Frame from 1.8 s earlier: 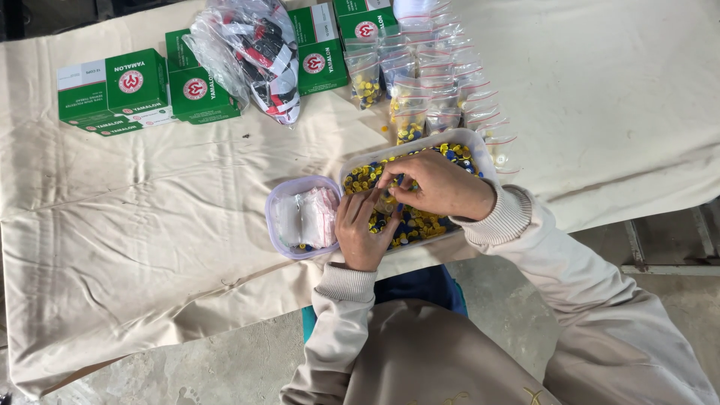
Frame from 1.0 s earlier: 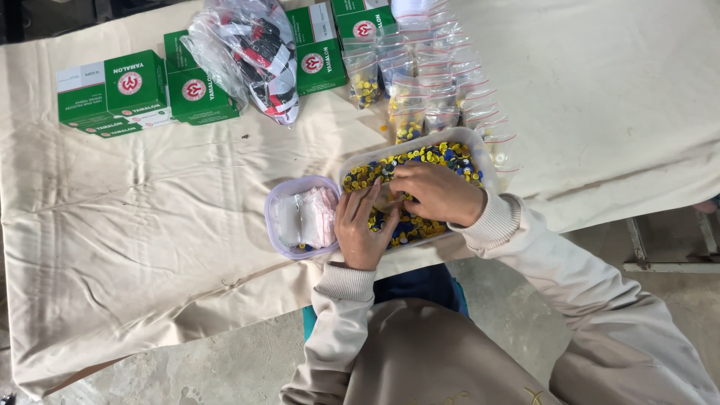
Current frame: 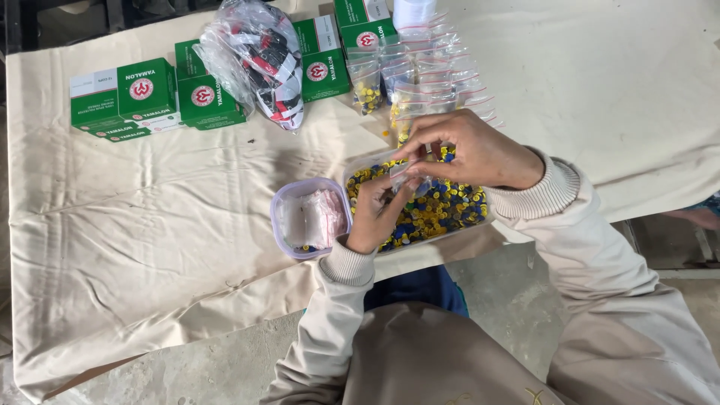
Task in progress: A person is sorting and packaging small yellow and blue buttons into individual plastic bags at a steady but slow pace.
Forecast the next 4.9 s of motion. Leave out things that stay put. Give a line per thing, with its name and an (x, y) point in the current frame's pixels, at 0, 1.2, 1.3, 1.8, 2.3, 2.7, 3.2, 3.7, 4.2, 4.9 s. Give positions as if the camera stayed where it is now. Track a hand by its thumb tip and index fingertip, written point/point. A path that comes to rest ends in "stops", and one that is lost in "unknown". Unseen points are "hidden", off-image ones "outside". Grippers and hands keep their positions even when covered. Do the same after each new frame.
small zip bag of buttons: (403, 180) (371, 90) stops
small zip bag of buttons: hidden hidden hidden hidden (301, 213) (368, 205) (377, 216) (389, 215) (388, 217) (413, 218)
left hand: (414, 176)/(430, 168) (307, 222)/(305, 209) (313, 224)/(311, 212) (335, 231)/(322, 229) (316, 225)/(318, 227) (375, 219)/(377, 211) (389, 224)/(391, 227) (392, 231)/(391, 234) (369, 220)/(365, 200) (413, 218)/(419, 200)
right hand: (407, 171)/(398, 164) (377, 81)/(375, 82) (375, 81)/(372, 81) (362, 108)/(354, 81) (356, 137)/(350, 115) (375, 219)/(376, 210) (401, 230)/(397, 215) (410, 210)/(407, 213) (416, 221)/(411, 220) (417, 224)/(409, 221)

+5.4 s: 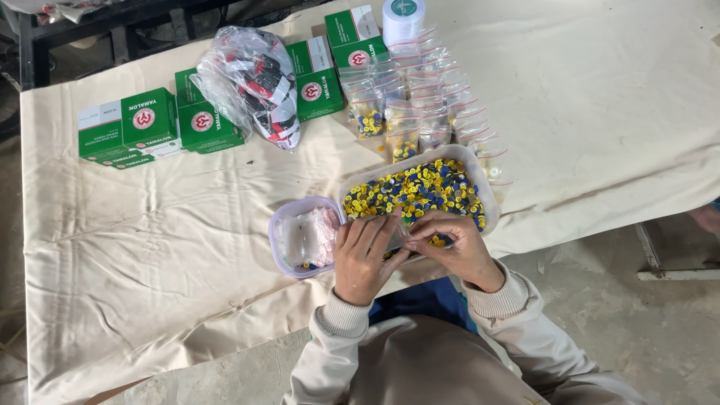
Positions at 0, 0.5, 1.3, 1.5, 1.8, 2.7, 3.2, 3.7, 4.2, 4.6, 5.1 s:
small zip bag of buttons: (398, 235) (392, 228) (388, 228) (389, 229) (388, 228) (384, 228) (382, 221) stops
left hand: (409, 238)/(398, 217) (405, 232)/(394, 219) (407, 231)/(379, 202) (408, 231)/(382, 203) (407, 230)/(380, 204) (399, 224)/(376, 204) (401, 226)/(373, 199) (398, 230)/(359, 199) (405, 229)/(373, 198) (405, 228)/(377, 199) (399, 225)/(373, 198)
right hand: (409, 244)/(405, 239) (420, 226)/(412, 220) (417, 197)/(411, 190) (417, 201)/(413, 197) (412, 208)/(406, 202) (388, 217)/(384, 209) (419, 206)/(415, 199) (416, 223)/(405, 208) (410, 214)/(407, 208) (396, 216)/(392, 212) (387, 220)/(383, 214)

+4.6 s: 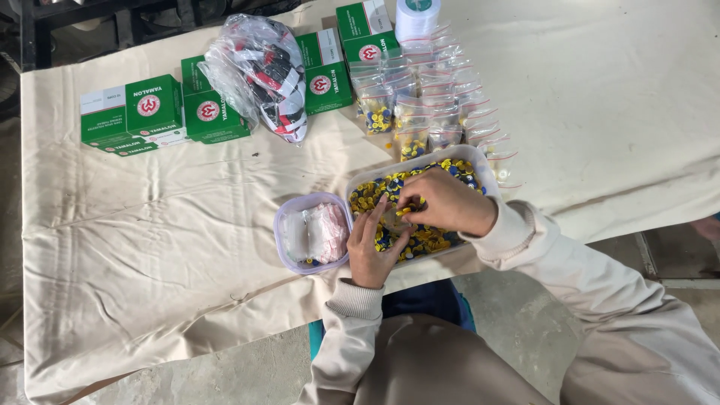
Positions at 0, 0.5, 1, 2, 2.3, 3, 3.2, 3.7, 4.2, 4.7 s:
right hand: (403, 215)/(398, 211) (394, 218)/(390, 212) (414, 204)/(409, 189) (409, 206)/(404, 200) (405, 203)/(397, 194) (394, 201)/(388, 197) (417, 207)/(411, 198) (409, 230)/(393, 207) (418, 216)/(413, 210) (402, 213)/(398, 206)

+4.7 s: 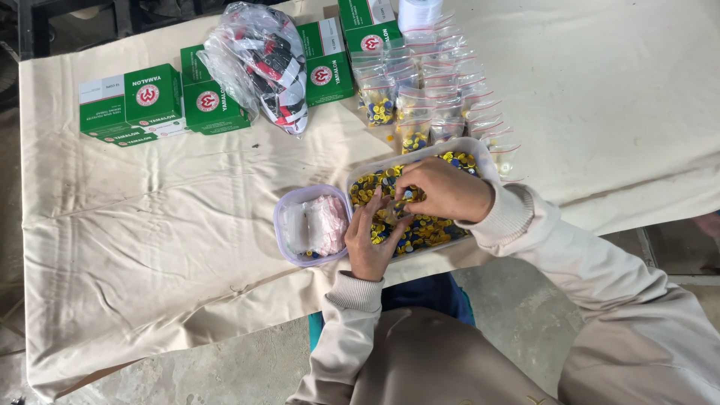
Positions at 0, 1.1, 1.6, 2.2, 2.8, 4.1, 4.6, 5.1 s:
small zip bag of buttons: (391, 213) (394, 211) (395, 212) (392, 209) (412, 193) (380, 117) stops
left hand: (408, 216)/(377, 187) (406, 217)/(376, 187) (409, 217)/(377, 186) (411, 221)/(391, 187) (433, 202)/(433, 185) (318, 220)/(311, 199) (316, 251)/(314, 223) (308, 227)/(312, 213)
right hand: (404, 206)/(400, 200) (414, 222)/(415, 214) (421, 199)/(418, 194) (405, 203)/(407, 207) (409, 183)/(405, 184) (380, 104)/(377, 108) (385, 97)/(381, 102) (389, 94)/(387, 89)

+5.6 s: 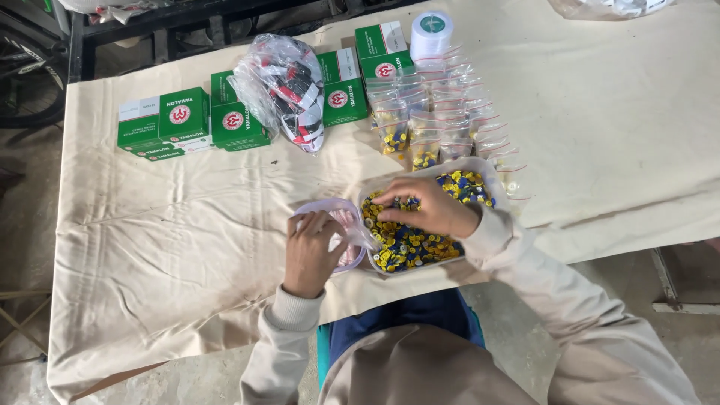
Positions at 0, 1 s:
empty clear zip bag: (353, 231) (399, 212)
left hand: (349, 239)/(340, 236) (396, 233)/(395, 238)
right hand: (377, 214)/(373, 205) (396, 231)/(397, 233)

